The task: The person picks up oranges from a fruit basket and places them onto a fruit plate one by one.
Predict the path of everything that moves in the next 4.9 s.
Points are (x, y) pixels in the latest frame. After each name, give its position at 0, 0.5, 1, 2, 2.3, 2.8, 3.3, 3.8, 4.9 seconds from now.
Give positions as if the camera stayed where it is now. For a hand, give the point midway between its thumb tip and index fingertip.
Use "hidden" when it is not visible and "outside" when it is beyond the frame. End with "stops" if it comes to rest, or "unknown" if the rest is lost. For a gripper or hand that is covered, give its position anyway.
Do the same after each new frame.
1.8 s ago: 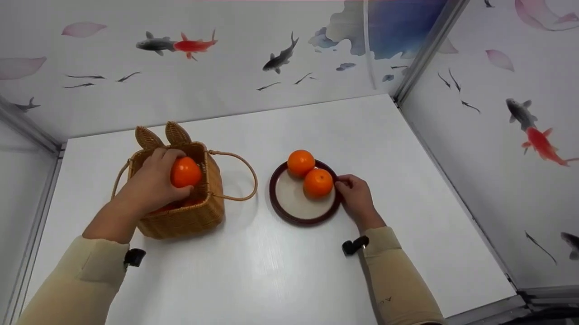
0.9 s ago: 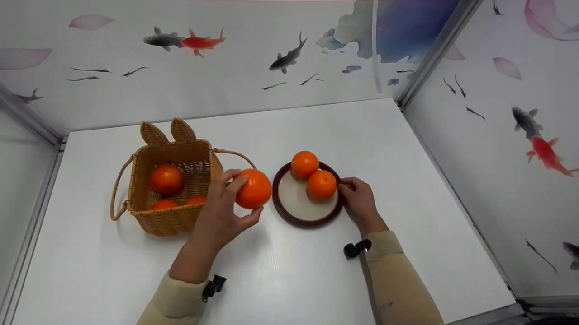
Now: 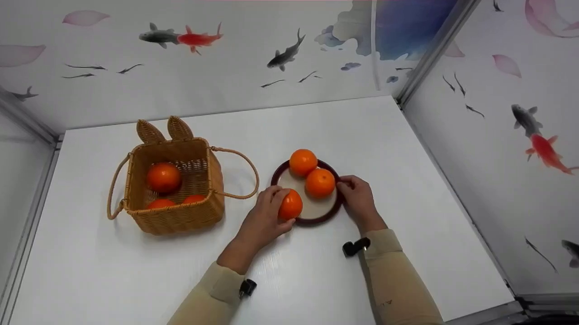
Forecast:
orange: (277, 194) (289, 197) (284, 186) (285, 178) stops

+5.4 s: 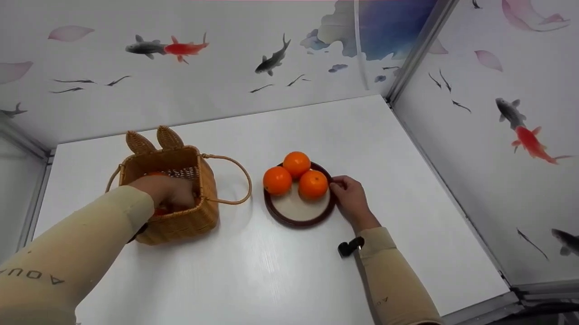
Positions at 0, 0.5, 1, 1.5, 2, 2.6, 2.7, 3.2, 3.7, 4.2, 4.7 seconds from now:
orange: hidden (188, 197) (178, 188) (176, 177) (190, 184) (233, 195) (242, 198) (269, 207) (278, 209) (286, 207) (289, 206)

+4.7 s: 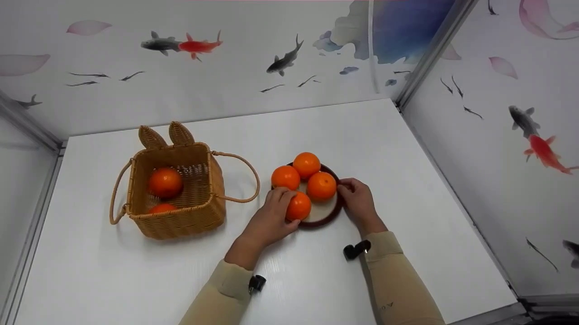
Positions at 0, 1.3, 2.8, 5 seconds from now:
left hand: (302, 208) (281, 188) (204, 159) unknown

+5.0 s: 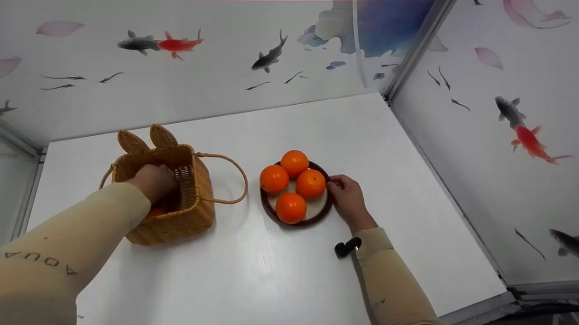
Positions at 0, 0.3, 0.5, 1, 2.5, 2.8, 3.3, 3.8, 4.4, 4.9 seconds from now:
orange: (291, 209) (291, 209) (291, 209) (291, 209) (291, 209) (291, 209) (300, 209) (305, 209) (310, 207) (310, 207)
orange: hidden hidden (154, 183) (157, 176) (261, 203) (265, 204) (271, 207) (277, 205) (280, 202) (281, 202)

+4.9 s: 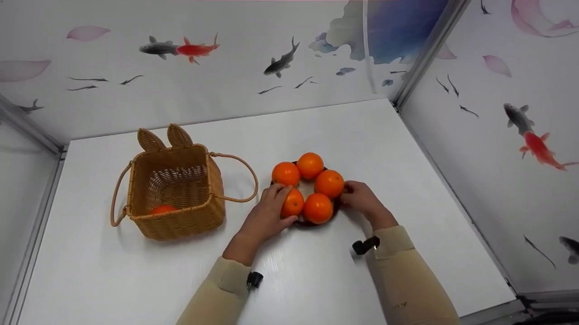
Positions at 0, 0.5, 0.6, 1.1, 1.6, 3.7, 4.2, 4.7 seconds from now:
left hand: (299, 203) (299, 201) (300, 200) (284, 179) (240, 150) unknown

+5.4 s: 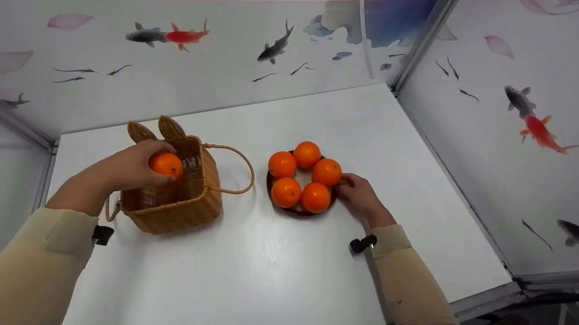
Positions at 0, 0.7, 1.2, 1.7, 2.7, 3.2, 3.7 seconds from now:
orange: (166, 167) (195, 155) (232, 159) (270, 163) (301, 170) (305, 169) (306, 168)
left hand: (182, 168) (208, 157) (244, 163) (280, 168) (311, 171) (314, 170) (315, 175)

